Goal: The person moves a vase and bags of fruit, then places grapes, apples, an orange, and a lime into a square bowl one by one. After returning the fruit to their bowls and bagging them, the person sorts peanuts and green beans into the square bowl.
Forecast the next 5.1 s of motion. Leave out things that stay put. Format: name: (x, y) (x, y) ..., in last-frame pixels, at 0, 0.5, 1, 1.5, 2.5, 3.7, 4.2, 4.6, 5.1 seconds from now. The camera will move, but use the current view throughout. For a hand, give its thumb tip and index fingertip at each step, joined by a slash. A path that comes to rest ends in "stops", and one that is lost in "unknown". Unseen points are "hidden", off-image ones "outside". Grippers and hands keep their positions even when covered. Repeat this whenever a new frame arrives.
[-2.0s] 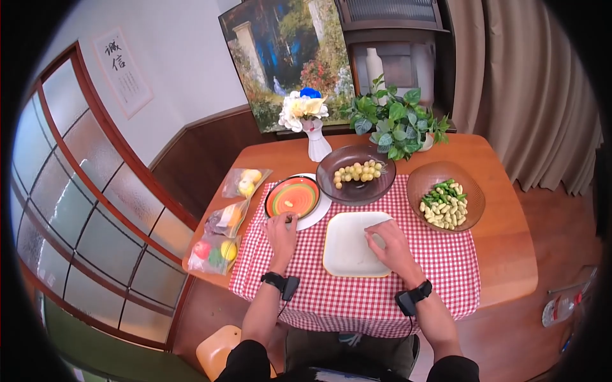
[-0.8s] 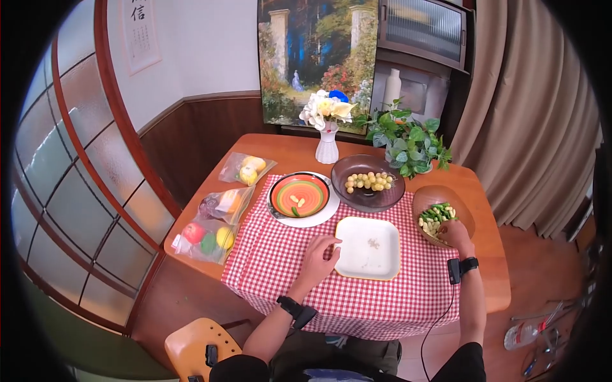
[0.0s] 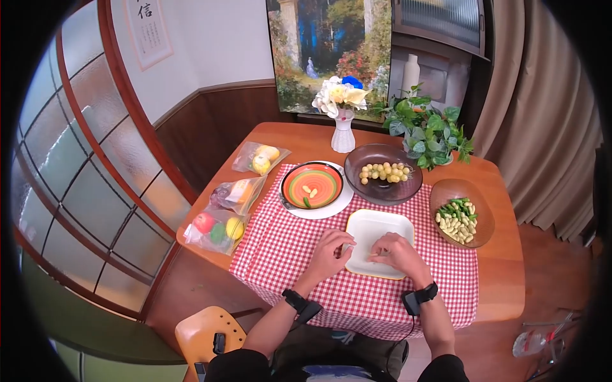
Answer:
peanut in shell: (416, 244) (379, 255) (374, 255) (367, 251) (372, 251) (365, 254) (371, 255) (373, 255) (367, 252)
left hand: (350, 248)/(352, 243) (351, 250)/(354, 245) (352, 255)/(357, 250) (358, 258)/(361, 247) (356, 255)/(358, 245) (359, 258)/(361, 250) (356, 254)/(359, 245) (356, 255)/(360, 247) (359, 259)/(362, 250)

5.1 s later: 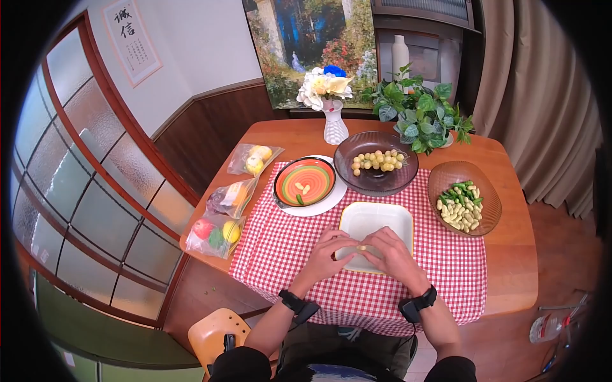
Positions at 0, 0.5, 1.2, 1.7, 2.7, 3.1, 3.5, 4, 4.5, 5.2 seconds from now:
peanut in shell: (361, 247) (367, 249) (363, 248) (324, 211) (307, 193) stops
peanut in shell: hidden hidden hidden hidden hidden hidden (457, 205) (373, 247) (369, 252) (369, 250)
left hand: (354, 254)/(357, 245) (352, 252)/(354, 244) (354, 253)/(355, 244) (325, 221)/(321, 215) (341, 243)/(343, 237) (341, 243)/(343, 237) (341, 243)/(343, 236) (347, 250)/(350, 242) (353, 258)/(357, 247) (354, 262)/(360, 247)
right hand: (364, 255)/(363, 245) (367, 255)/(367, 247) (364, 253)/(367, 246) (372, 241)/(375, 234) (447, 210)/(449, 206) (453, 220)/(453, 215) (454, 214)/(455, 205) (369, 252)/(370, 245) stops

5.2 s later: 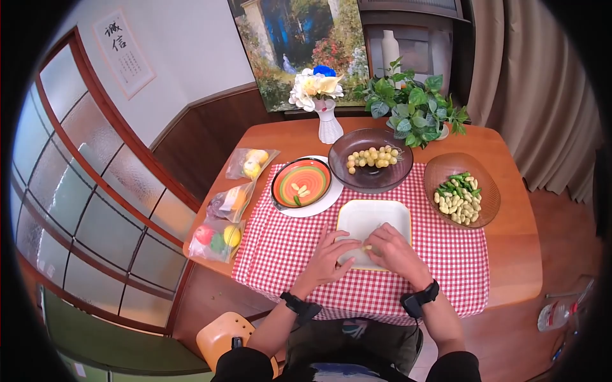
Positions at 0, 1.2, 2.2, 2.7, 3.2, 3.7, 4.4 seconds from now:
peanut in shell: (367, 247) (364, 251) (365, 249) (367, 250) (365, 240) (355, 229) (304, 195)
left hand: (353, 260)/(359, 245) (351, 260)/(358, 250) (351, 262)/(357, 252) (351, 260)/(358, 249) (357, 247)/(358, 237) (348, 235)/(348, 226) (320, 213)/(318, 208)
right hand: (369, 253)/(367, 244) (368, 257)/(366, 248) (368, 255)/(366, 247) (369, 255)/(368, 247) (368, 246)/(370, 239) (374, 237)/(376, 232) (434, 218)/(435, 211)

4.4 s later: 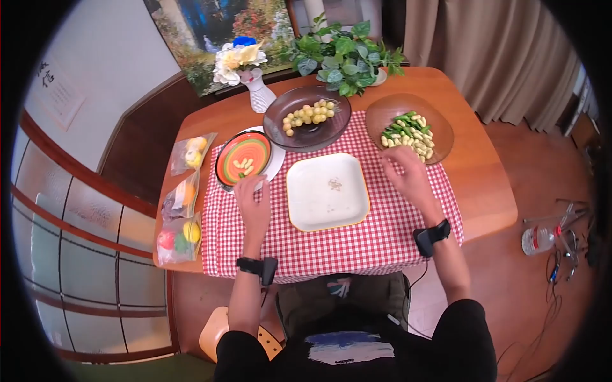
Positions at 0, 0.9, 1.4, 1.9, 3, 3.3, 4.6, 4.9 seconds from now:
peanut in shell: hidden (398, 125) (331, 195) (333, 197) (330, 199) (330, 197) (257, 172) (255, 171)
left hand: (266, 183)/(263, 179) (297, 201)/(297, 194) (301, 207)/(305, 200) (302, 206)/(305, 198) (303, 207)/(306, 199) (307, 209)/(309, 202) (261, 179)/(255, 173) (255, 176)/(251, 173)
right hand: (385, 162)/(384, 155) (395, 140)/(397, 130) (332, 201)/(329, 195) (339, 201)/(334, 193) (335, 202)/(331, 195) (335, 201)/(333, 195) (329, 194)/(331, 189) (332, 192)/(333, 187)

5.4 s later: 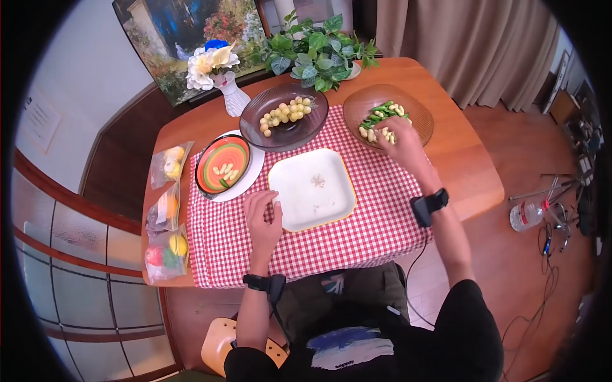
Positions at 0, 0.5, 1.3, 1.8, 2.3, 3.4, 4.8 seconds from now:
peanut in shell: hidden hidden (323, 193) (318, 193) (320, 191) (304, 195) (230, 177)
left hand: (276, 204)/(274, 196) (277, 204)/(275, 197) (279, 203)/(279, 196) (277, 202)/(280, 196) (278, 203)/(280, 197) (306, 204)/(303, 193) (270, 204)/(269, 197)
right hand: (376, 136)/(377, 129) (402, 134)/(399, 130) (324, 198)/(320, 191) (322, 197)/(318, 190) (323, 195)/(319, 189) (316, 195)/(316, 187) (390, 130)/(389, 127)

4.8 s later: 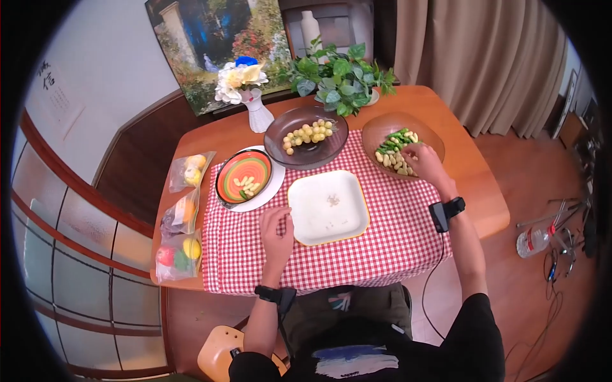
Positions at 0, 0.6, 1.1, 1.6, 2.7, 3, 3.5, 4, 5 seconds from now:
peanut in shell: hidden (403, 157) (331, 203) (330, 215) (329, 214) (333, 212) (330, 212) (326, 210) (263, 200)
left hand: (288, 218)/(288, 211) (291, 219)/(290, 212) (296, 221)/(296, 214) (301, 223)/(301, 215) (305, 227)/(306, 218) (305, 226)/(307, 218) (307, 227)/(308, 221) (322, 219)/(321, 210) (257, 200)/(255, 197)
right hand: (405, 156)/(403, 152) (404, 161)/(403, 155) (337, 206)/(330, 200) (336, 219)/(331, 212) (333, 218)/(330, 212) (334, 217)/(332, 210) (334, 216)/(332, 210) (330, 214)/(329, 207) (382, 164)/(382, 159)

